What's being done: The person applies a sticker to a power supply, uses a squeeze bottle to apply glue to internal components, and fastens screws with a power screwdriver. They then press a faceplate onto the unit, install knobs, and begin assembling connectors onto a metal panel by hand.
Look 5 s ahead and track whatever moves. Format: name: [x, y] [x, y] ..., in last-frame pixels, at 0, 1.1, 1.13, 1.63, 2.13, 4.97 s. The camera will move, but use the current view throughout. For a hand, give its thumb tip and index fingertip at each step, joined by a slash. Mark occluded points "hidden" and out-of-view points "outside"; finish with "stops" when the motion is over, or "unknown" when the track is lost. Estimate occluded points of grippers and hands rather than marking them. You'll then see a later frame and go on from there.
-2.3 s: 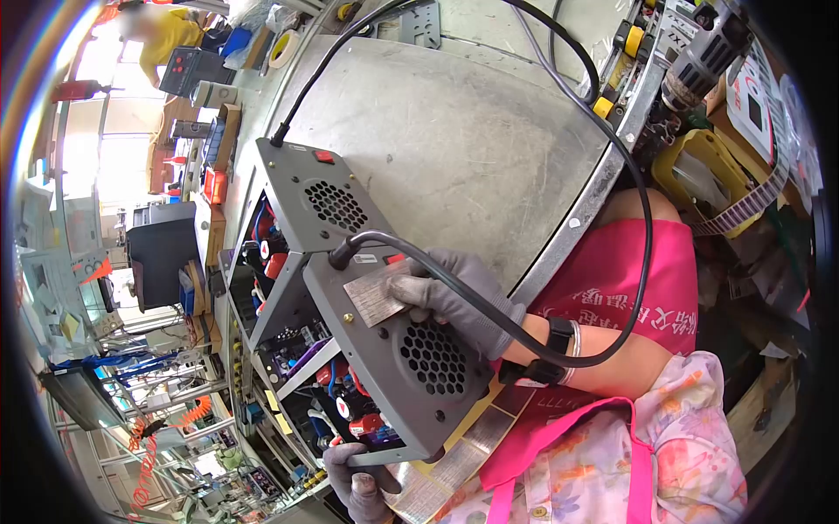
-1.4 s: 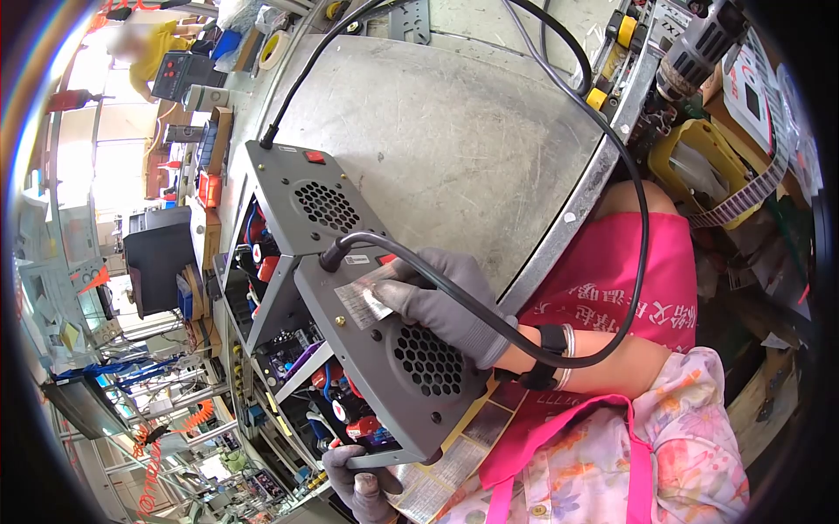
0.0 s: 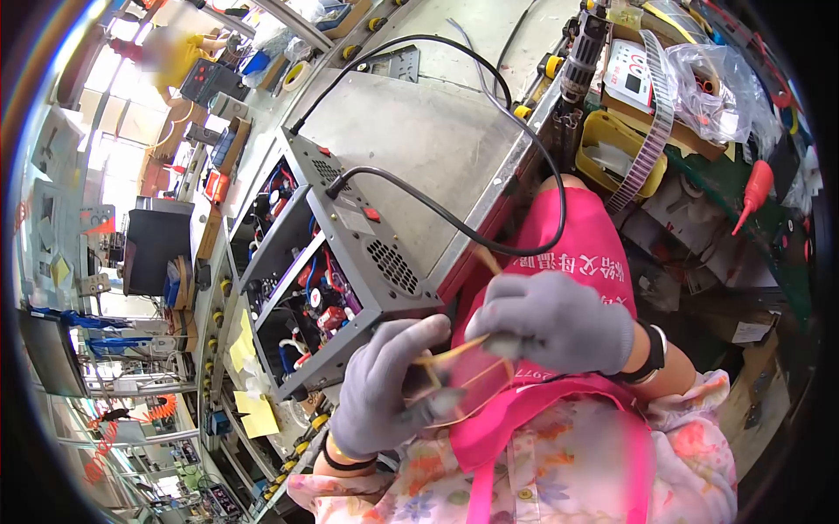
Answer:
yellow strip of silver labels: [461, 351] [450, 352] [450, 350] [487, 358] [511, 352] hidden
silver label sticker: hidden hidden hidden [497, 294] [478, 354] [306, 153]
left hand: [470, 400]/[437, 327] [474, 385]/[451, 342] [472, 383]/[446, 339] [473, 390]/[466, 345] [448, 437]/[469, 366] [287, 346]/[317, 355]
right hand: [491, 347]/[480, 332] [474, 348]/[463, 331] [475, 342]/[465, 326] [513, 296]/[503, 274] [477, 310]/[471, 313] [330, 159]/[316, 131]

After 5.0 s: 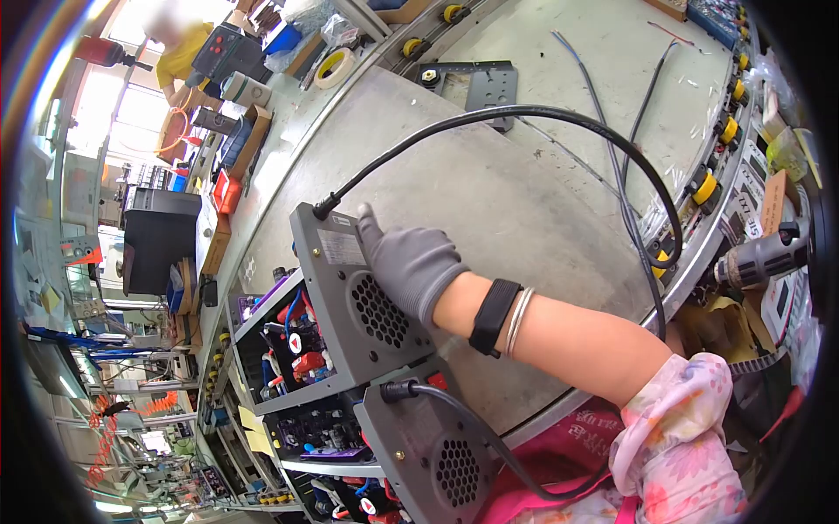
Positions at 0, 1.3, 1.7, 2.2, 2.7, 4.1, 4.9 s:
yellow strip of silver labels: hidden outside hidden [725, 438] [720, 420] [729, 403] hidden
left hand: outside/[363, 523] outside outside outside outside/[573, 523] outside/[560, 520] outside/[563, 519]
right hand: [379, 262]/[359, 210] outside unknown

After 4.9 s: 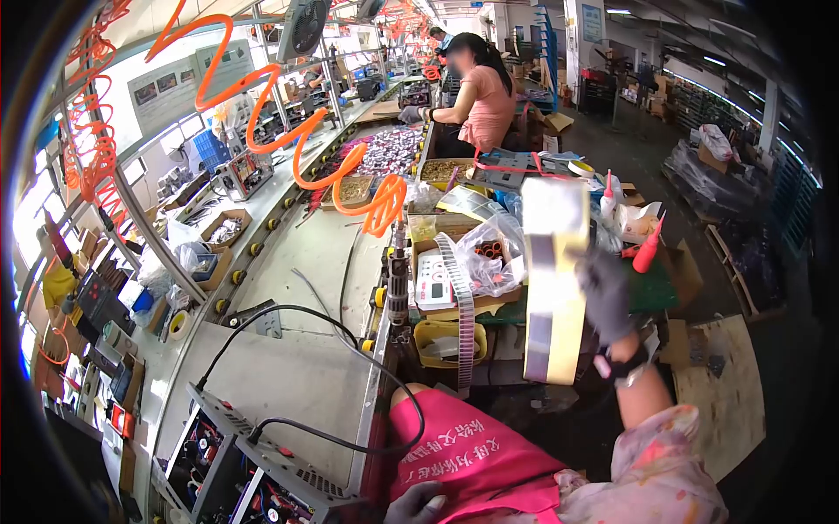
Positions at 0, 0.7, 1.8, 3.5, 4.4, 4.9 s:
gray open-frame power supply: [282, 487] [282, 487] [282, 487] [282, 487] [284, 511] [277, 469]
yellow strip of silver labels: [554, 279] [480, 205] [476, 203] [496, 213] hidden hidden
left hand: [440, 498]/[437, 487] [430, 479]/[425, 471] [429, 476]/[424, 466] outside/[383, 512] outside outside
right hand: [580, 272]/[569, 254] [488, 197]/[476, 190] [495, 216]/[480, 192] [518, 179]/[522, 177] [251, 456]/[244, 417] [284, 429]/[239, 393]

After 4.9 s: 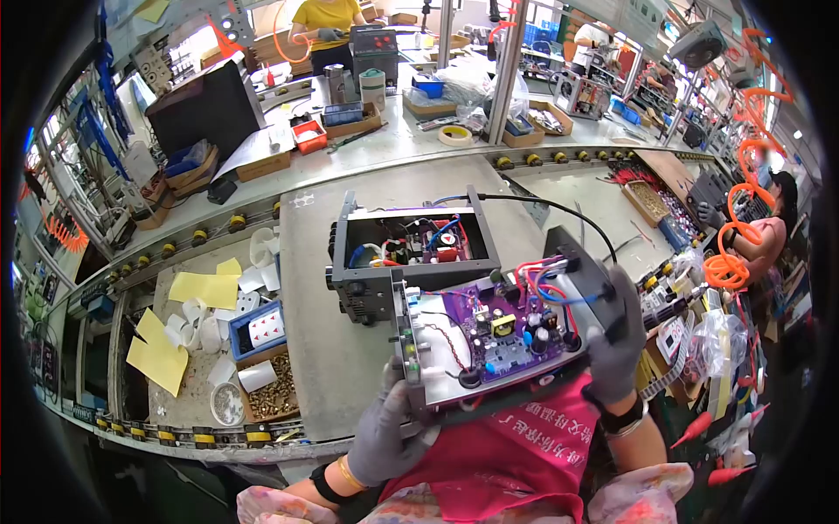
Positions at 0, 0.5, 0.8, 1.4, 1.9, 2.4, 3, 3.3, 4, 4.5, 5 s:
gray open-frame power supply: [501, 334] [508, 331] [505, 332] [507, 329] [511, 331] [514, 323] stops
white scrap of backing paper: [257, 376] [257, 376] [257, 376] [257, 376] [257, 376] [257, 376] [257, 376] [253, 379] [241, 366] [297, 497] hidden
left hand: [434, 436]/[407, 380] [358, 227]/[336, 203] [358, 233]/[352, 209] [346, 254]/[328, 215] [392, 329]/[370, 284] [252, 365]/[234, 351] [261, 339]/[237, 328] [255, 386]/[237, 356] [240, 371]/[236, 356] [282, 484]/[286, 489] [227, 331]/[229, 328]
right hand: [596, 329]/[612, 275] [598, 342]/[628, 307] [603, 342]/[628, 305] [618, 302]/[614, 288] [618, 306]/[616, 288] [625, 306]/[618, 284] [624, 306]/[618, 286] [623, 305]/[616, 285] [625, 309]/[620, 285] [627, 301]/[623, 280] [622, 302]/[619, 283]

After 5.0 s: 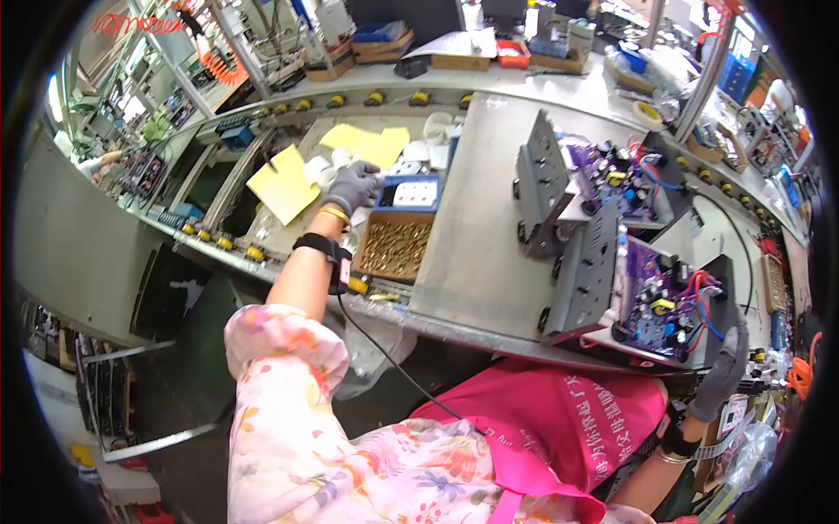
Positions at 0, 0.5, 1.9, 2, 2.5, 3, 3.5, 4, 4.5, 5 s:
white sheet of red triangle stickers: [416, 194] [417, 194] [369, 167] [386, 165] [644, 354] [628, 367] [623, 376] [609, 377] [589, 326] [578, 294]
left hand: [380, 179]/[381, 178] [414, 192]/[391, 186] [349, 161]/[353, 162] [370, 159]/[374, 165] [622, 361]/[626, 343] [620, 385]/[625, 370] [612, 385]/[616, 374] [579, 386]/[592, 373] [564, 341]/[575, 326] [562, 314]/[566, 292]
right hand: [734, 334]/[738, 317] [733, 339]/[738, 319] [738, 334]/[746, 318] [743, 339]/[759, 322] [630, 378]/[658, 333] [628, 382]/[644, 362] [634, 391]/[639, 377] [697, 269]/[702, 269] [688, 282]/[685, 265] [621, 317]/[614, 286]

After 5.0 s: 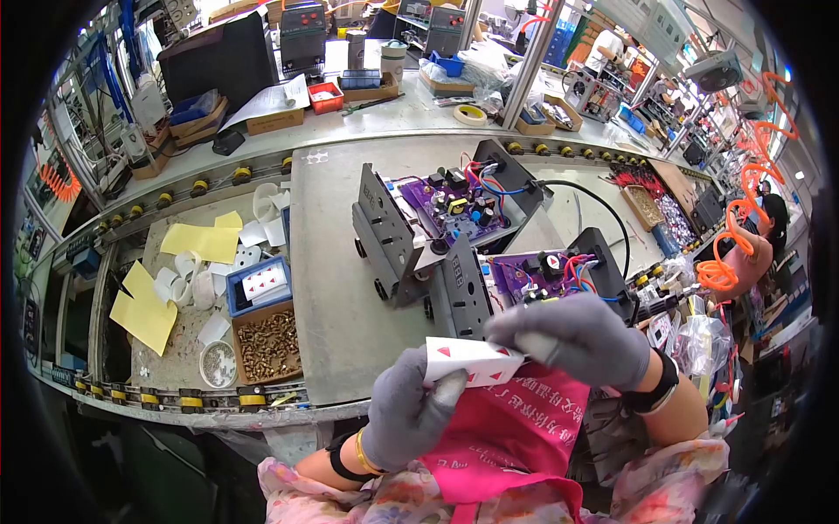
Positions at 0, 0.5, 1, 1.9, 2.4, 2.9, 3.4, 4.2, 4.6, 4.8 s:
gray open-frame power supply: [524, 286] [524, 286] [524, 286] [524, 286] [524, 286] [524, 286] [524, 286] [553, 340] [558, 370] [549, 368]
gray open-frame power supply: [443, 216] [443, 216] [443, 216] [443, 216] [443, 216] [443, 216] [443, 216] [443, 216] [470, 245] [494, 248]
white sheet of red triangle stickers: [469, 363] [457, 358] [441, 344] [258, 269] [257, 274] [264, 275] [269, 269] hidden hidden hidden
left hand: [461, 378]/[456, 357] [451, 373]/[445, 361] [437, 363]/[433, 347] [247, 269]/[244, 266] [252, 271]/[239, 267] [271, 271]/[259, 256] [353, 274]/[346, 257] [333, 167]/[352, 167] [419, 182]/[420, 187] [473, 248]/[461, 240]
right hand: [518, 363]/[499, 337] [507, 363]/[499, 347] [491, 339]/[471, 324] [478, 179]/[470, 180] [494, 169]/[460, 147] [491, 179]/[474, 173] [596, 213]/[587, 181] [625, 353]/[624, 341] [609, 412]/[616, 401] [598, 417]/[614, 403]

